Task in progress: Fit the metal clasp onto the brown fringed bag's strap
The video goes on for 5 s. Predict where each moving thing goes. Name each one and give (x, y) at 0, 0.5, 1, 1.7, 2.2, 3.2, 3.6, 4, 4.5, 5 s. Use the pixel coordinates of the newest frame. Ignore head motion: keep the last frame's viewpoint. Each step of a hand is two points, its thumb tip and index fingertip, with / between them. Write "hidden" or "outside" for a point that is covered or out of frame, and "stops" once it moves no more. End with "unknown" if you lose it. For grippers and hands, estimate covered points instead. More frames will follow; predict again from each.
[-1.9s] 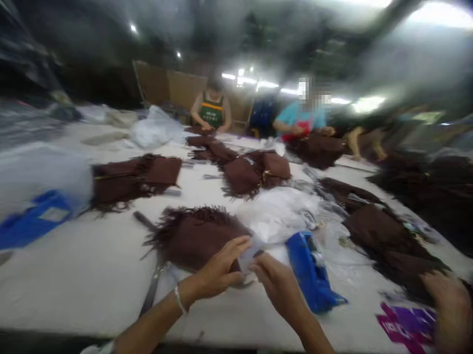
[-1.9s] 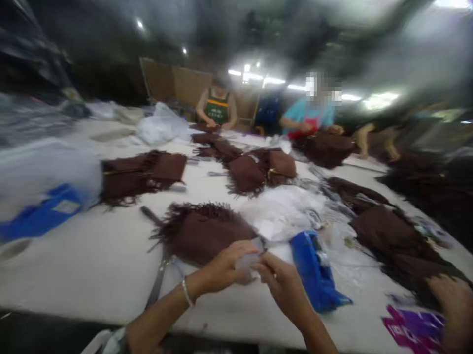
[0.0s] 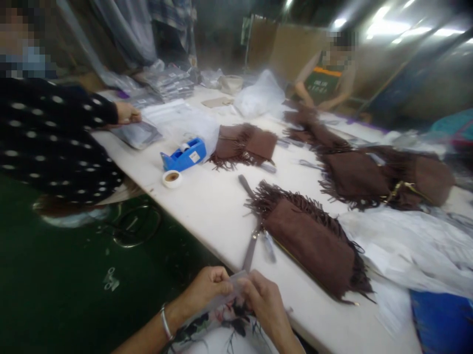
clear plastic sleeve: (214, 306) (215, 287) (211, 284) (215, 293) (208, 292) (216, 284) (221, 279) (229, 269) (225, 267) (219, 281)
left hand: (234, 287)/(229, 289) (220, 279)/(219, 286) (213, 277)/(213, 281) (214, 287)/(212, 291) (209, 280)/(205, 287) (217, 275)/(214, 283) (222, 269)/(219, 277) (228, 258)/(226, 266) (224, 257)/(222, 266) (226, 266)/(226, 278)
right hand: (246, 278)/(248, 292) (256, 266)/(244, 259) (251, 269)/(246, 259) (225, 287)/(228, 303) (251, 274)/(238, 259) (241, 271)/(231, 256) (254, 270)/(247, 261) (266, 245)/(258, 230) (257, 237)/(254, 240) (256, 243)/(250, 243)

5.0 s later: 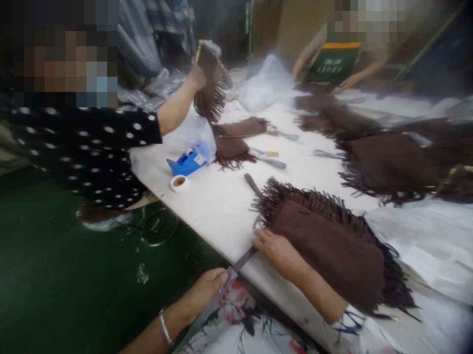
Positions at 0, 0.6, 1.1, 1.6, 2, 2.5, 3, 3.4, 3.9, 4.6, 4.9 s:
clear plastic sleeve: (223, 287) (230, 289) (229, 290) (240, 286) (239, 278) (239, 279) (242, 285) (245, 284) (237, 289) (229, 296) (224, 298)
brown fringed bag with strap: (329, 252) (323, 258) (318, 263) (315, 266) (313, 267) stops
left hand: (229, 272)/(231, 283) (247, 270)/(244, 280) (237, 275)/(241, 278) (250, 272)/(252, 277) (245, 269)/(246, 264) (245, 270)/(245, 266) (256, 269)/(252, 264) (257, 265)/(254, 263) (254, 263)/(250, 262) (243, 281)/(238, 280) (241, 282)/(237, 280)
right hand: (262, 246)/(256, 247) (252, 271)/(248, 269) (254, 269)/(256, 273) (252, 274)/(253, 276) (281, 248)/(272, 231) (254, 272)/(250, 266) (258, 277)/(251, 264) (266, 280)/(262, 255) (261, 270)/(253, 256) (253, 299)/(240, 286) (249, 293)/(240, 288)

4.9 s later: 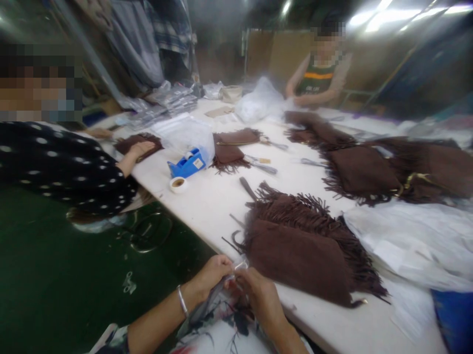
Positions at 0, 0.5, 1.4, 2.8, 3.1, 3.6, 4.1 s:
clear plastic sleeve: (221, 287) (224, 290) (234, 281) (232, 278) (235, 277) (237, 279) (234, 276)
right hand: (244, 282)/(235, 278) (245, 280)/(239, 277) (245, 273)/(242, 280) (255, 269)/(248, 259) (256, 266)/(248, 260) (255, 267)/(248, 264) (256, 257)/(253, 258)

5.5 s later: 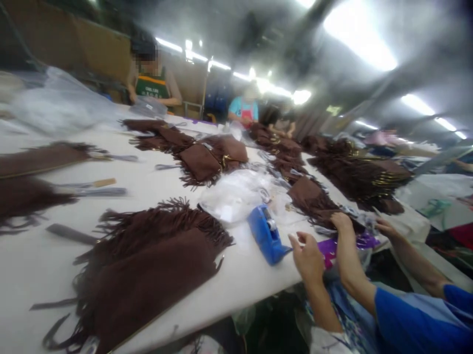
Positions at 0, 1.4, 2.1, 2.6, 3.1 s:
small piece of clear tape: hidden (242, 268) outside outside outside
right hand: (288, 237)/(291, 237) (239, 281)/(240, 276) outside outside outside

